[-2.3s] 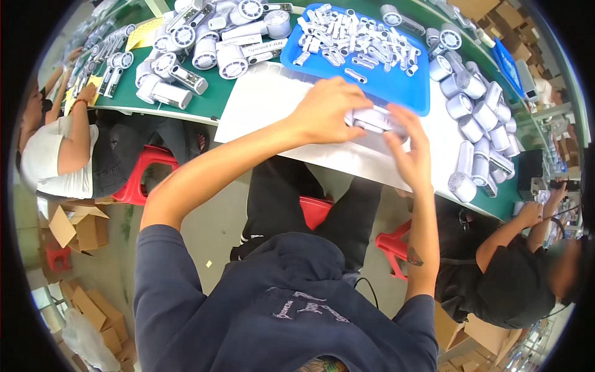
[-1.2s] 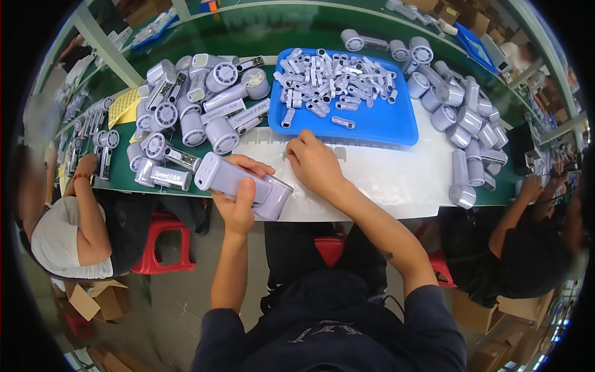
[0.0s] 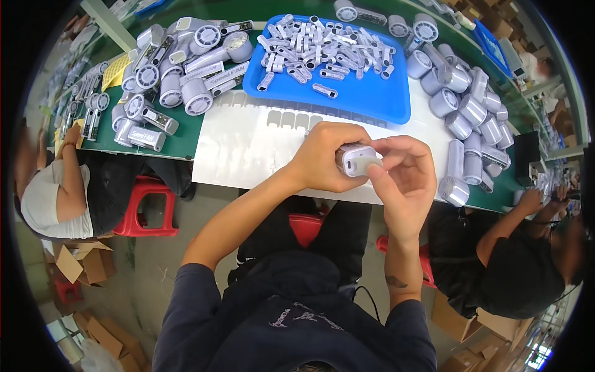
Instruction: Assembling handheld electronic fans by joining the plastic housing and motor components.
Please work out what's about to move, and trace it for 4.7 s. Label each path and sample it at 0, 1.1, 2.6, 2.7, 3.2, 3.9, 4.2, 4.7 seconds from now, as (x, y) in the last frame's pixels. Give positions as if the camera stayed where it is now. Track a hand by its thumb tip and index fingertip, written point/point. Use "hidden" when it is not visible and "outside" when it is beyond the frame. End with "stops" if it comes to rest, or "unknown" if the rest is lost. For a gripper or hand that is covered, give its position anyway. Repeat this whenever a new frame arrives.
lavender handheld fan: (357, 159) (357, 160) (356, 160) (352, 152) (285, 112) (120, 97) (116, 116) (116, 116)
lavender handheld fan: (358, 13) (358, 13) (358, 13) (358, 13) (358, 13) (358, 13) outside outside
small gray sticker pad: (368, 166) (364, 164) (362, 160) (359, 152) (276, 109) hidden hidden hidden
left hand: (369, 174)/(365, 154) (365, 174)/(365, 153) (367, 173)/(364, 153) (364, 168)/(362, 149) (290, 131)/(279, 106) (132, 97)/(123, 82) (107, 118)/(102, 103) (170, 140)/(172, 120)
right hand: (370, 169)/(389, 137) (367, 168)/(385, 133) (361, 166)/(375, 140) (372, 155)/(381, 130) (389, 128)/(377, 116) (365, 50)/(366, 43) (339, 21)/(341, 11) (308, 3)/outside

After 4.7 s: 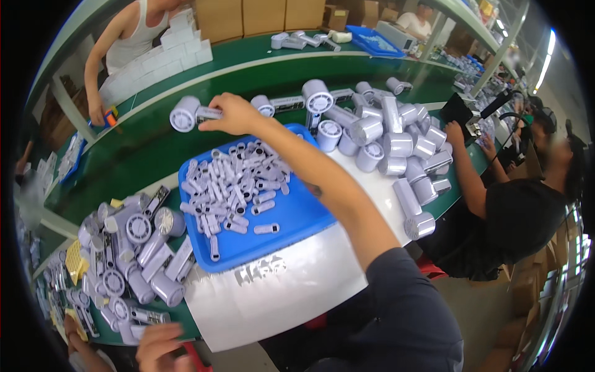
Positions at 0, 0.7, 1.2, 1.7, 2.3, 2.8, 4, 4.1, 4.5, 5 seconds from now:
lavender handheld fan: (198, 113) (352, 208) (299, 267) (323, 274) (318, 264) (317, 267) (324, 279) (324, 280) (321, 279) (153, 336)
small lavender handle cover: (266, 228) hidden hidden (313, 171) (324, 251) (324, 257) (326, 273) (326, 274) (324, 272) hidden
left hand: (189, 353)/(179, 339) (333, 249)/(308, 225) (294, 281)/(268, 255) (314, 279)/(302, 255) (315, 264)/(306, 249) (315, 266)/(309, 253) (316, 279)/(311, 259) (316, 278)/(310, 259) (311, 277)/(311, 258) (164, 352)/(145, 330)
right hand: (204, 134)/(212, 116) (353, 197)/(345, 193) (257, 225)/(256, 212) (310, 178)/(303, 163) (332, 249)/(322, 239) (331, 254)/(322, 248) (326, 274)/(316, 254) (326, 274)/(316, 253) (327, 272)/(316, 251) (374, 278)/(337, 263)

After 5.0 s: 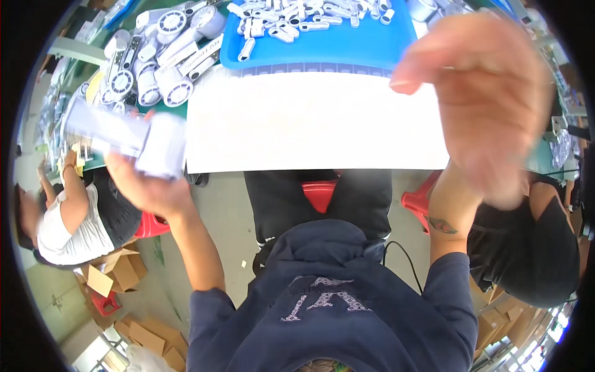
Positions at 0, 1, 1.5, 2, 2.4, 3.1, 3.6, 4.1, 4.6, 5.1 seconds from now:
lavender handheld fan: (128, 138) hidden hidden (107, 250) (128, 169) (279, 94) (276, 96) (264, 107) (256, 116) (347, 117)
small gray sticker pad: hidden (288, 74) (288, 74) (288, 74) (288, 74) hidden hidden hidden (329, 96) (354, 126)

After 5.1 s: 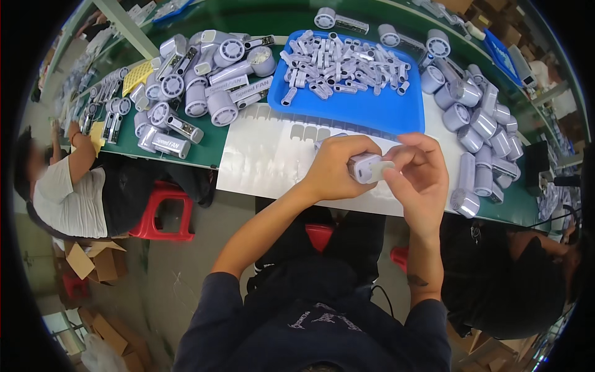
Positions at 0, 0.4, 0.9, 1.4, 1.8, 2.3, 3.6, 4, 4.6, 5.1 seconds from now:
lavender handheld fan: (363, 167) (363, 173) (364, 172) (364, 173) (364, 171) (365, 172) (132, 117) stops
lavender handheld fan: (339, 21) (339, 21) (339, 21) (339, 21) (339, 21) (339, 21) (339, 21) (311, 15) (265, 22) (310, 162)
small gray sticker pad: (380, 170) (366, 174) (361, 173) (360, 171) (358, 168) (360, 168) hidden hidden hidden hidden
left hand: (377, 179)/(375, 159) (374, 184)/(373, 164) (375, 184)/(374, 163) (375, 184)/(373, 163) (374, 183)/(373, 163) (378, 183)/(376, 162) (134, 119)/(125, 114) (124, 144)/(114, 137) (275, 87)/(254, 46) (297, 172)/(294, 141)
right hand: (385, 173)/(400, 137) (374, 181)/(388, 144) (374, 181)/(388, 145) (374, 180)/(387, 143) (372, 180)/(386, 142) (372, 177)/(385, 143) (348, 31)/(349, 25) (327, 33)/(333, 24) (335, 30)/(339, 54) (322, 99)/(326, 93)

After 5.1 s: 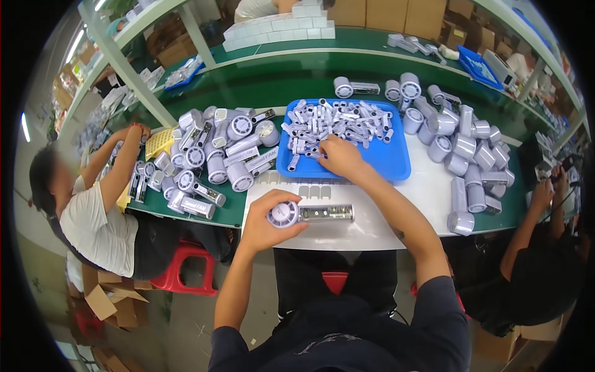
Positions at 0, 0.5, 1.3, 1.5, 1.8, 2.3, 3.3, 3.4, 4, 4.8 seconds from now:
lavender handheld fan: (308, 214) (403, 249) (421, 211) (404, 201) (371, 205) (368, 202) (369, 198) (369, 198) (371, 212) (372, 205)
small lavender handle cover: hidden (336, 154) (424, 125) (419, 164) (382, 205) (378, 202) (377, 198) (377, 199) (374, 216) (376, 210)
left hand: (304, 223)/(298, 199) (389, 257)/(403, 230) (412, 218)/(417, 196) (400, 209)/(400, 187) (367, 215)/(367, 195) (364, 211)/(366, 195) (364, 210)/(371, 194) (364, 209)/(371, 194) (364, 222)/(368, 201) (364, 214)/(368, 194)
right hand: (320, 159)/(323, 153) (336, 159)/(336, 153) (423, 129)/(421, 123) (428, 169)/(424, 160) (389, 207)/(386, 199) (385, 207)/(381, 199) (387, 206)/(382, 195) (387, 206)/(382, 194) (375, 223)/(376, 198) (377, 215)/(378, 192)

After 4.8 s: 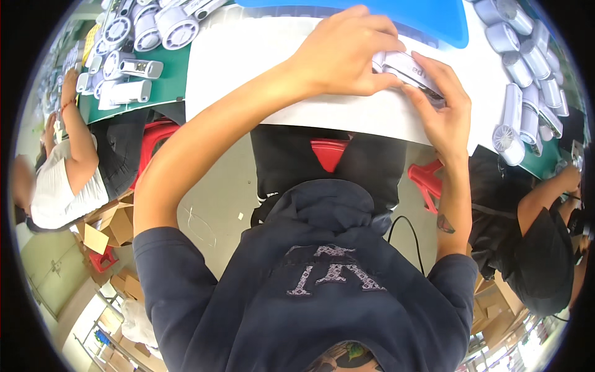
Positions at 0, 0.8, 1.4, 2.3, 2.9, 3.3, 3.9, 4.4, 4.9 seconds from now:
lavender handheld fan: (404, 72) (183, 75) (170, 100) (371, 69) (383, 77) stops
small gray sticker pad: hidden hidden hidden (427, 80) (404, 84) (404, 83) (404, 81) stops
left hand: (388, 81)/(399, 53) (169, 101)/(188, 52) (164, 99)/(172, 61) (396, 89)/(387, 62) (406, 98)/(398, 65) stops
right hand: (408, 89)/(416, 55) (303, 43)/(302, 30) (297, 42)/(294, 34) (438, 86)/(466, 35) (414, 92)/(436, 45) (412, 90)/(436, 46) (412, 89)/(437, 42) (411, 88)/(434, 41) (416, 85)/(437, 40)

